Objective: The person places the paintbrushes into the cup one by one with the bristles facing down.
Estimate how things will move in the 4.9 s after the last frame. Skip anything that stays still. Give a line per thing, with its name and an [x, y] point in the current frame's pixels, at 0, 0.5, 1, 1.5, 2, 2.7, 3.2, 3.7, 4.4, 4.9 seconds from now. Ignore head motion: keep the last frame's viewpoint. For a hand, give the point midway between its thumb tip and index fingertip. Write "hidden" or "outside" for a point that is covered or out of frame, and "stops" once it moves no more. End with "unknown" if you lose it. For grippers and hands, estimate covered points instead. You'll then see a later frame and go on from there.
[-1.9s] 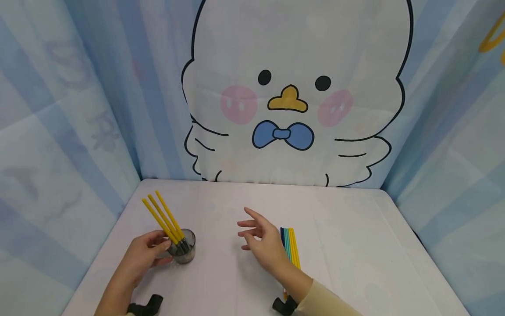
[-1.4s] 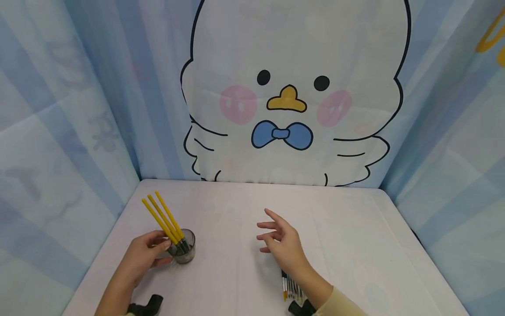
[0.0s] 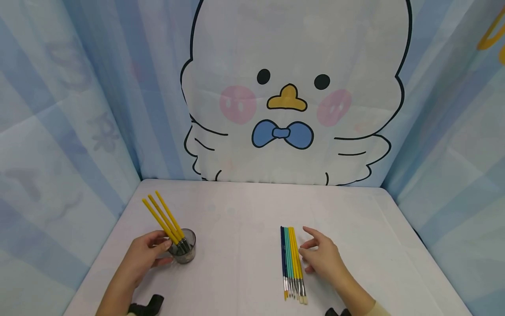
yellow paintbrush: [299, 263] [299, 263] [301, 264] [302, 266] [304, 266] [293, 255] [273, 240] [252, 225] [226, 211] [204, 205]
right hand: [302, 237] [300, 245] [300, 248] [300, 249] [301, 249] [290, 237] [272, 224] [253, 210] [229, 198] [211, 191]

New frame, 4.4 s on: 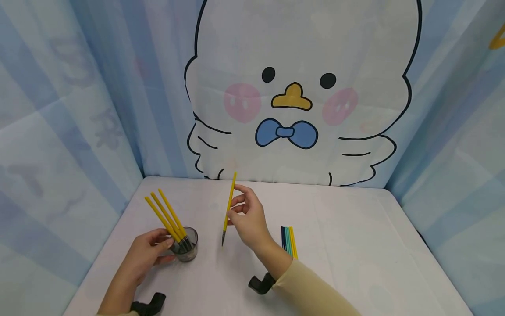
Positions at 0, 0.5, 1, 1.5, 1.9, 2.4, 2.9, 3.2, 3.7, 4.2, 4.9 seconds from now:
yellow paintbrush: [229, 211] [207, 204] [195, 214] [186, 220] stops
right hand: [232, 197] [214, 190] [198, 199] [191, 207] [201, 213] [222, 217] [240, 220] [254, 223] [275, 225] [291, 228] [301, 241]

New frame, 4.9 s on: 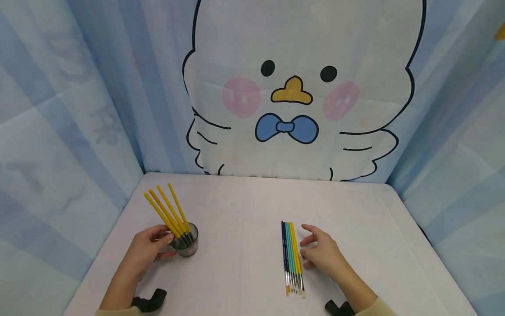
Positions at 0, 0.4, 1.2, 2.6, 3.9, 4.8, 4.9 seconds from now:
yellow paintbrush: [297, 258] [297, 258] [300, 260] [292, 247] [251, 201] [219, 193] [214, 194]
right hand: [301, 237] [298, 240] [298, 243] [292, 230] [255, 189] [224, 182] [219, 183]

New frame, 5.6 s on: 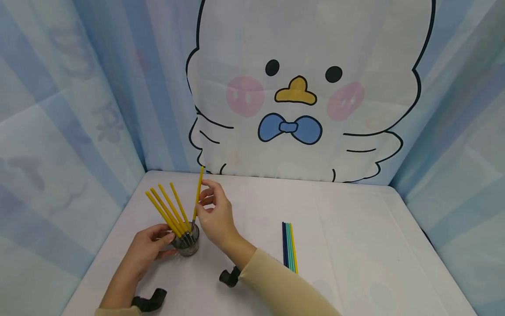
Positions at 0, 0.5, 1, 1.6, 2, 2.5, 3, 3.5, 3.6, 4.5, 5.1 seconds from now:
yellow paintbrush: [196, 205] [194, 212] [191, 215] [186, 214] stops
right hand: [200, 192] [196, 199] [193, 205] [207, 205] [218, 207] [238, 209] [258, 214] [270, 220] [271, 221] [298, 220] [304, 230]

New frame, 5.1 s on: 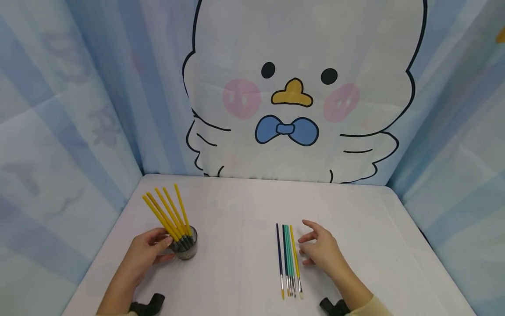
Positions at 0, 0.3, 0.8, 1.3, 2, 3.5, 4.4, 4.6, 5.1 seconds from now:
yellow paintbrush: [297, 261] [297, 261] [297, 261] [299, 260] [298, 257] [238, 216] [200, 207] [196, 212] [191, 218]
right hand: [302, 231] [300, 236] [295, 242] [298, 242] [295, 240] [243, 200] [204, 194] [200, 197] [192, 203]

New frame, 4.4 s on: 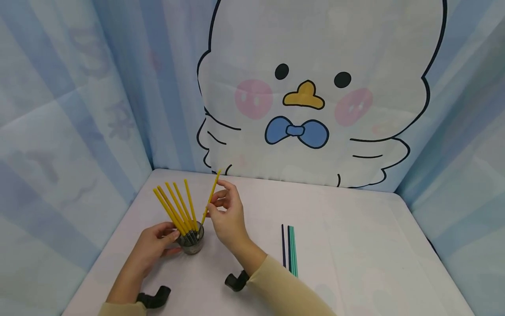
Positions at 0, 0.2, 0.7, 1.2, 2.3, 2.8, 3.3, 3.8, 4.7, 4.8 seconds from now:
yellow paintbrush: [208, 205] [204, 209] [198, 215] stops
right hand: [214, 192] [209, 194] [201, 199] [215, 204] [264, 209] [283, 216] [296, 224] [297, 238] [297, 244] [297, 245]

